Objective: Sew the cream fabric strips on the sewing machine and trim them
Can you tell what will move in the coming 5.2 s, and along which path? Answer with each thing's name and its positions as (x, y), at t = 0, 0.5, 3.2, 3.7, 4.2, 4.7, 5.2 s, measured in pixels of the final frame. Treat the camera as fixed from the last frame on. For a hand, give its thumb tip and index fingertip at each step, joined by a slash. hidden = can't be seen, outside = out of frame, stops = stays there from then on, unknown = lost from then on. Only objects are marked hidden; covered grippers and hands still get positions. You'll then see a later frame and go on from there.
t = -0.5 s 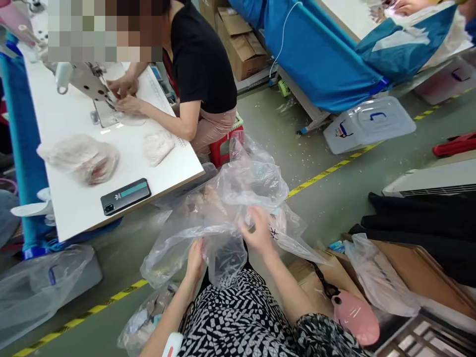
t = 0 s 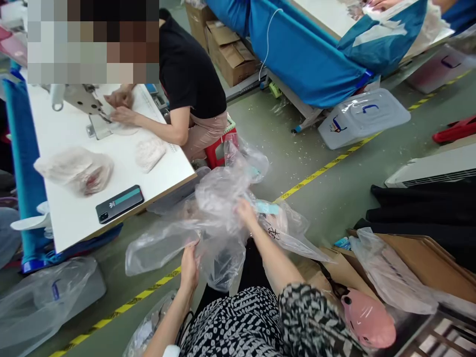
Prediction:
bundle of cream fabric strips: (195, 210) hidden (214, 203) (212, 205) (208, 208) (216, 191) (223, 190)
large clear plastic bag: (190, 241) (212, 222) (189, 243) (180, 248) (167, 256) (179, 234) (193, 211)
clear bag of pink pieces with blue label: (223, 196) (242, 198) (235, 191) (238, 197) (232, 199) (236, 189) (236, 189)
left hand: (193, 244)/(199, 240) (236, 238)/(229, 237) (179, 264)/(175, 268) (165, 271)/(161, 276) (144, 282)/(138, 288) (149, 273)/(140, 279) (194, 232)/(191, 232)
right hand: (236, 211)/(235, 200) (250, 249)/(243, 246) (230, 203)/(228, 200) (231, 208)/(233, 208) (230, 201)/(230, 203) (198, 246)/(202, 247) (197, 242)/(195, 245)

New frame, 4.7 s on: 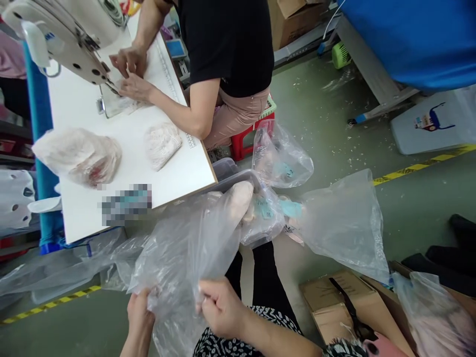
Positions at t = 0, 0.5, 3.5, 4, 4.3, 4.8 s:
large clear plastic bag: (186, 253) (206, 224) hidden hidden hidden (226, 218)
clear bag of pink pieces with blue label: (262, 213) (262, 213) (354, 205) (364, 192) stops
clear bag of pink pieces with black writing: (335, 223) (335, 223) (335, 223) (335, 223) (329, 221) (321, 217)
left hand: (152, 285)/(143, 289) (204, 252)/(201, 249) unknown
right hand: (203, 302)/(209, 309) (206, 270)/(203, 274) outside unknown

